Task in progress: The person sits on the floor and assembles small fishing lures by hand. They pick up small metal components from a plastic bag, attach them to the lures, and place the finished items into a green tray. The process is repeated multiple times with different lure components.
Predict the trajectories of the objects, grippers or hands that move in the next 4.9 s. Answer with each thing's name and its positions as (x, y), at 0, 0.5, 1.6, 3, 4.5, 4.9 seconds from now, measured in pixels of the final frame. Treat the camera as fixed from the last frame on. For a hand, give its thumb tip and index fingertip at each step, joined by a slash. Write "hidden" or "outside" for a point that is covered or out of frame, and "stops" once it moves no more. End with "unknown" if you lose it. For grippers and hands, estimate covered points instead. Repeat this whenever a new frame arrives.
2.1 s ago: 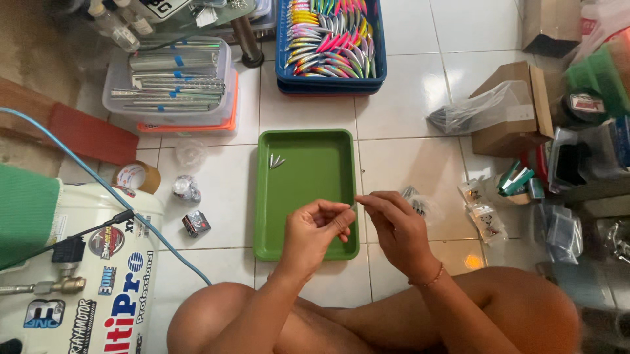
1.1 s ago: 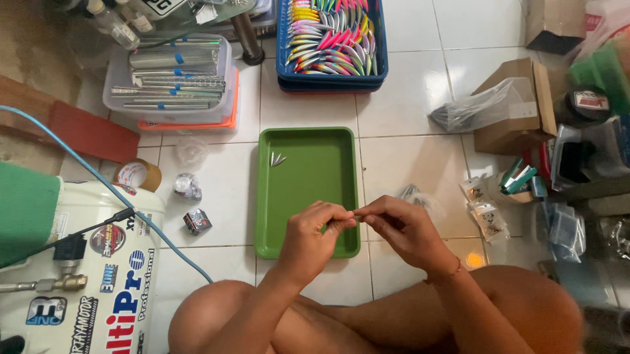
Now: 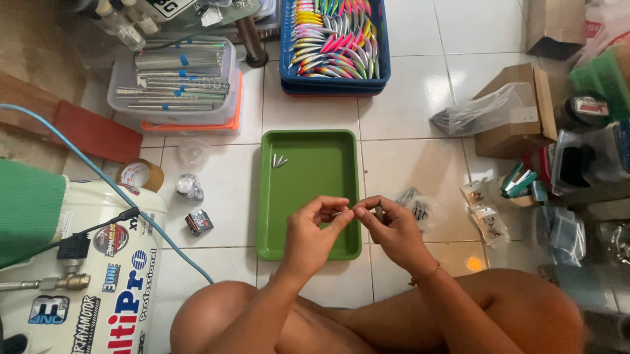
small silver lure body: (344, 211) (344, 198) (360, 215) (357, 212) (357, 212) (357, 222)
left hand: (352, 214)/(347, 203) (349, 204)/(352, 202) (363, 221)/(364, 227) (362, 219)/(356, 215) (353, 207)/(358, 217) (357, 218)/(358, 227)
right hand: (361, 212)/(358, 210) (384, 198)/(370, 195) (368, 212)/(361, 206) (364, 209)/(358, 200) (369, 213)/(357, 208) (366, 217)/(357, 214)

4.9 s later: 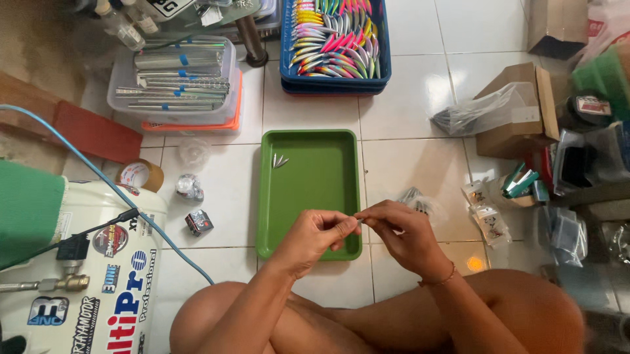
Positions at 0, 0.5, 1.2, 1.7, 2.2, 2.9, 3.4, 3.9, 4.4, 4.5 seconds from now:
small silver lure body: (357, 222) (355, 204) (354, 209) (355, 215) (351, 213) (346, 202) (350, 203) (350, 205) (349, 205) (345, 204)
left hand: (358, 218)/(359, 227) (354, 208)/(357, 212) (356, 214)/(352, 212) (358, 222)/(352, 222) (355, 221)/(349, 221) (344, 206)/(344, 211) (348, 207)/(349, 198) (349, 206)/(337, 204) (346, 208)/(340, 204) (342, 207)/(341, 201)
right hand: (367, 218)/(358, 215) (369, 202)/(357, 195) (368, 212)/(357, 205) (363, 214)/(356, 210) (361, 210)/(353, 208) (365, 206)/(355, 196) (361, 209)/(356, 196) (360, 208)/(358, 204) (363, 206)/(358, 206) (358, 212)/(356, 209)

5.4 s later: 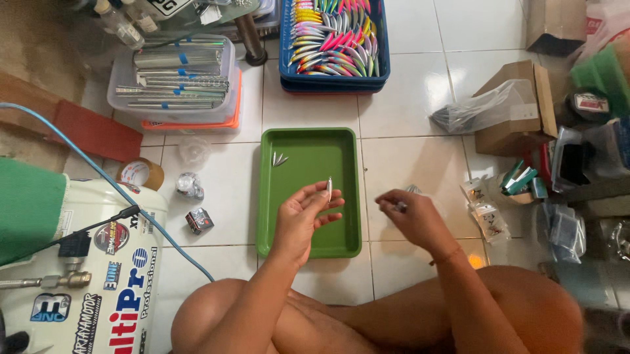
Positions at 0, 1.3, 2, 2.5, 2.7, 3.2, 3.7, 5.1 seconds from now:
small silver lure body: (330, 188) (282, 161) (288, 157) stops
small silver lure body: hidden hidden (392, 182) (355, 205) (369, 208) (368, 211) (364, 210) (370, 214)
small dark metal tool: (400, 206) hidden (431, 198) hidden hidden hidden hidden hidden
left hand: (326, 196)/(329, 185) (277, 164)/(277, 165) (380, 175)/(379, 170) (356, 209)/(363, 201) (366, 212)/(367, 207) (366, 213)/(368, 212) (362, 213)/(364, 212) (373, 223)/(368, 217)
right hand: (380, 205)/(377, 200) (409, 211)/(408, 210) (404, 191)/(400, 192) (390, 206)/(375, 205) (380, 209)/(370, 204) (377, 209)/(370, 200) (372, 209)/(365, 202) (375, 205)/(366, 195)

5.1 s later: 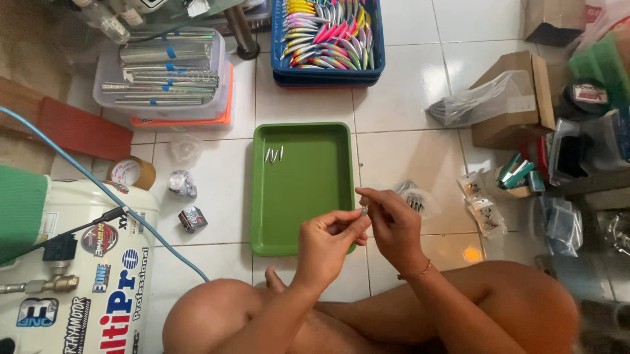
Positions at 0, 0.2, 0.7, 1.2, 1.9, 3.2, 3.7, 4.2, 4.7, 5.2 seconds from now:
small silver lure body: (364, 210) (357, 204) (356, 206) (355, 221) (351, 212) (353, 215) (352, 207) (344, 201) (348, 198) (357, 203)
left hand: (367, 220)/(362, 213) (356, 210)/(350, 204) (353, 206)/(355, 207) (353, 218)/(352, 219) (353, 215)/(353, 219) (356, 219)/(346, 225) (359, 216)/(348, 219) (346, 206)/(339, 202) (351, 199)/(352, 199) (355, 203)/(356, 204)
right hand: (370, 201)/(360, 191) (370, 206)/(359, 192) (369, 209)/(360, 200) (365, 221)/(355, 213) (360, 210)/(351, 204) (359, 214)/(352, 209) (360, 207)/(352, 201) (356, 210)/(349, 200) (356, 215)/(355, 211) (369, 204)/(358, 194)

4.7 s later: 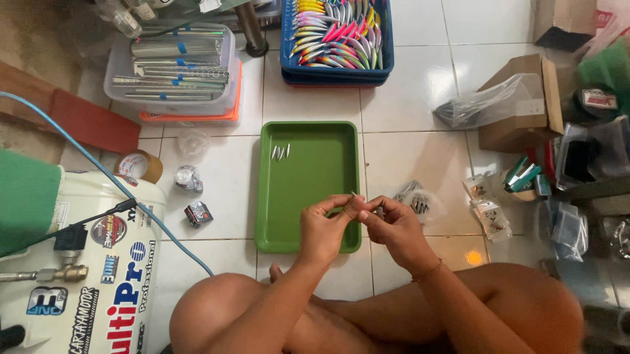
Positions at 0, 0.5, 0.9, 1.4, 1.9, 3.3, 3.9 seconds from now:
small silver lure body: (355, 197) (365, 201) (366, 203) (368, 210) (362, 201) (362, 199) (359, 205)
left hand: (360, 198)/(360, 198) (363, 202)/(364, 203) (365, 205)/(366, 210) (372, 213)/(368, 219) (367, 207)/(359, 205) (362, 203)/(363, 208) (357, 199)/(362, 211)
right hand: (363, 214)/(361, 210) (376, 204)/(366, 193) (372, 205)/(367, 194) (373, 211)/(369, 201) (375, 204)/(367, 188) (371, 200)/(365, 188) (369, 210)/(361, 202)

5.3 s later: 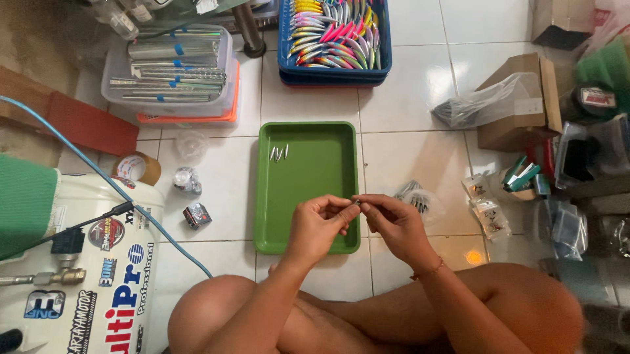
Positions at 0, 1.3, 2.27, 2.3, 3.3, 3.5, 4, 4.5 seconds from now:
small silver lure body: (355, 203) (360, 211) (355, 204) (355, 203) (352, 195) (351, 194) (325, 179) (279, 175)
left hand: (358, 209)/(351, 205) (364, 219)/(356, 218) (355, 209)/(352, 204) (355, 209)/(353, 204) (353, 206)/(347, 184) (353, 204)/(347, 184) (327, 191)/(322, 177) (282, 183)/(277, 180)
right hand: (367, 207)/(360, 200) (367, 210)/(360, 205) (363, 204)/(361, 199) (363, 204)/(361, 200) (359, 210)/(356, 211) (361, 204)/(362, 222) (415, 211)/(411, 208) (406, 210)/(406, 208)

